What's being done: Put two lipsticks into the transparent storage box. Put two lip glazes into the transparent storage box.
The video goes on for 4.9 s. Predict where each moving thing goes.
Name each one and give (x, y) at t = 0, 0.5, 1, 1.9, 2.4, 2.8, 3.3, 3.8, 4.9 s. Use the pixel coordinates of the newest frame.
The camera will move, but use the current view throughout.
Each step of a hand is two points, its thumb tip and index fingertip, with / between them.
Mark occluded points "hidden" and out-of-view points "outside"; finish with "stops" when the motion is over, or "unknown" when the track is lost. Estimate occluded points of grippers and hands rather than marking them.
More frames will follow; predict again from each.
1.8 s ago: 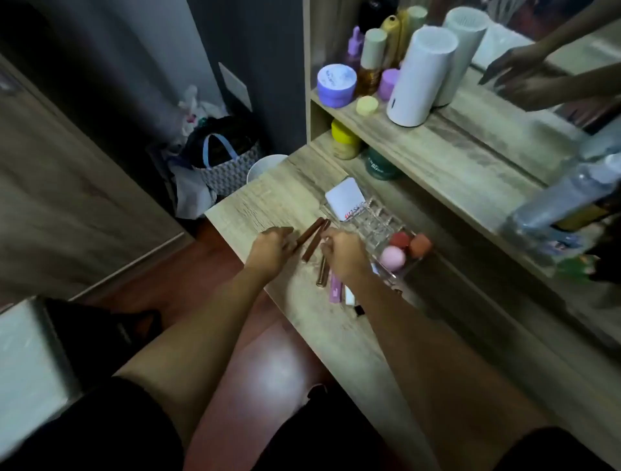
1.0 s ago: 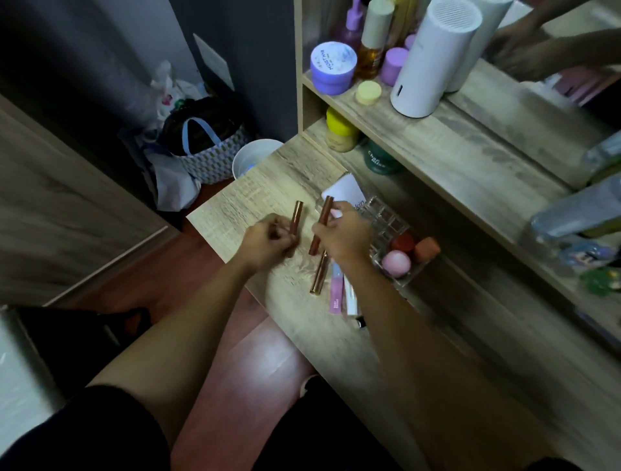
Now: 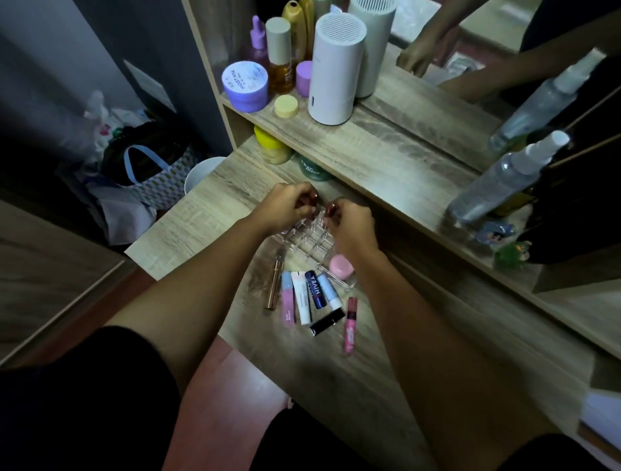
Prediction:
gold lip glaze with silver cap: (275, 280) (275, 280) (275, 280) (274, 272) (262, 273) (245, 255) (285, 206) (289, 206) (301, 212)
pink lip glaze with blue cap: (287, 297) (287, 297) (287, 297) (287, 298) (278, 283) (298, 252) (353, 209) (340, 212) (336, 222)
left hand: (312, 210)/(314, 200) (308, 215)/(311, 199) (289, 237)/(285, 214) (266, 298)/(260, 285) (259, 297)/(254, 292) (256, 273)/(244, 255) (297, 211)/(295, 208) (299, 219)/(294, 207) (304, 222)/(284, 197)
right hand: (327, 219)/(328, 212) (323, 222)/(329, 214) (337, 232)/(346, 215) (292, 298)/(295, 293) (276, 298)/(287, 285) (294, 271)/(298, 256) (345, 222)/(352, 213) (336, 227)/(345, 213) (337, 232)/(351, 213)

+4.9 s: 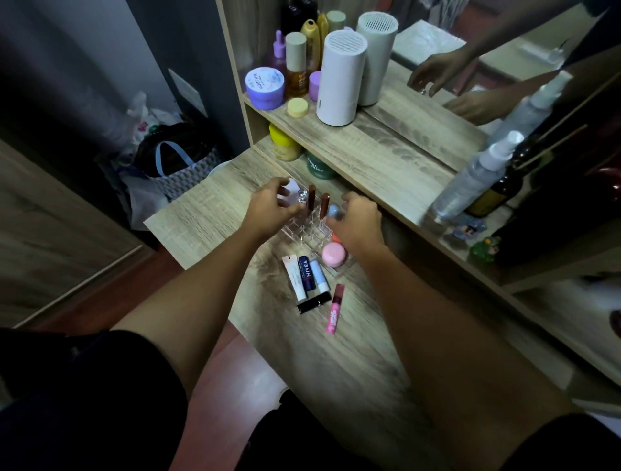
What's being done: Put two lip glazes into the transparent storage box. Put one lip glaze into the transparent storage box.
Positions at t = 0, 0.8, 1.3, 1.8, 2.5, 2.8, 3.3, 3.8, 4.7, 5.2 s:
white lip gloss tube: (294, 278) (295, 278) (295, 278) (288, 230) (306, 219) (308, 218) (309, 218) stops
pink lip glaze with dark red cap: (335, 309) (336, 312) (339, 312) (336, 249) (324, 228) stops
dark blue Nivea lip balm: (307, 273) (307, 273) (307, 273) (307, 273) (307, 273) (307, 273) (307, 273) (307, 273) (275, 216) (283, 209)
light blue lip balm: (319, 276) (319, 276) (319, 276) (319, 276) (319, 276) (319, 276) (319, 276) (319, 276) (309, 231) (300, 225)
left hand: (301, 207)/(287, 184) (300, 279)/(285, 271) (297, 281)/(284, 270) (284, 223)/(284, 226) (304, 217)/(304, 211) (308, 214)/(305, 207) (310, 210)/(306, 208) (299, 246)/(294, 249) (274, 209)/(272, 201) (282, 210)/(283, 197)
right hand: (330, 219)/(344, 204) (331, 293)/(348, 286) (338, 302)/(348, 286) (342, 247)/(348, 229) (325, 233)/(331, 217) (324, 231)/(328, 217) (323, 232)/(327, 220) (320, 265)/(323, 261) (304, 242)/(311, 233) (297, 232)/(303, 220)

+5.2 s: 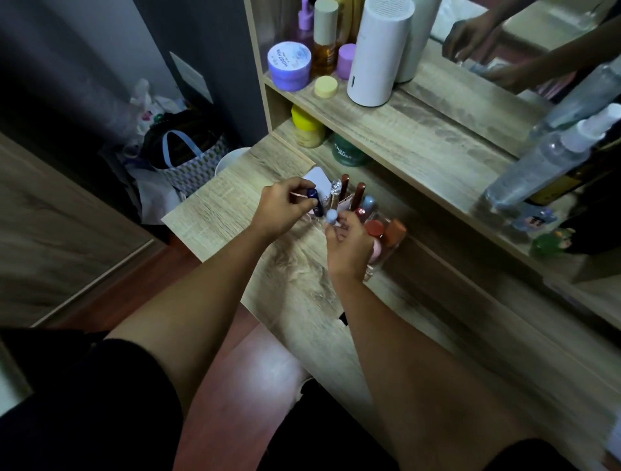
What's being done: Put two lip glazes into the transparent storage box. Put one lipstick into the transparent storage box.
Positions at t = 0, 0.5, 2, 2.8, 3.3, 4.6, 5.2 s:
dark blue Nivea lip balm: (314, 202) (319, 210) (322, 211) stops
black lipstick: (343, 319) hidden hidden hidden (344, 291) (349, 231) (347, 232)
left hand: (313, 203)/(312, 189) (316, 219)/(319, 204) (318, 219)/(320, 204) (311, 274)/(299, 249) stops
right hand: (329, 226)/(335, 212) (327, 226)/(336, 213) (332, 232)/(337, 223) (357, 298)/(363, 278) (336, 293)/(350, 268) (346, 241)/(350, 230) (346, 241)/(351, 227)

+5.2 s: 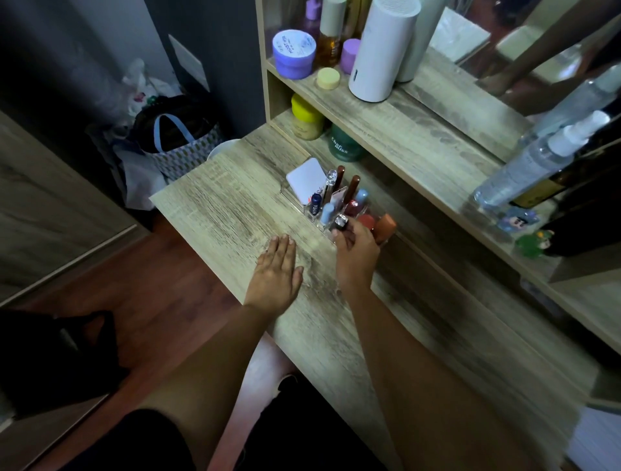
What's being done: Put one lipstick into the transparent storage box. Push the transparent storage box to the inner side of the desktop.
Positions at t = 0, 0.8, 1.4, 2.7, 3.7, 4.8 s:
transparent storage box: (338, 211) (338, 211) (338, 211) (347, 228) (446, 328) (495, 345)
left hand: (299, 267)/(289, 241) (299, 266)/(289, 239) (298, 245)/(286, 222) (294, 218)/(301, 195) (385, 310)/(384, 280) (428, 335)/(427, 293)
right hand: (337, 232)/(342, 219) (336, 233)/(341, 222) (339, 238)/(350, 231) (362, 272)/(408, 251) (473, 381)/(528, 360) (520, 399)/(566, 378)

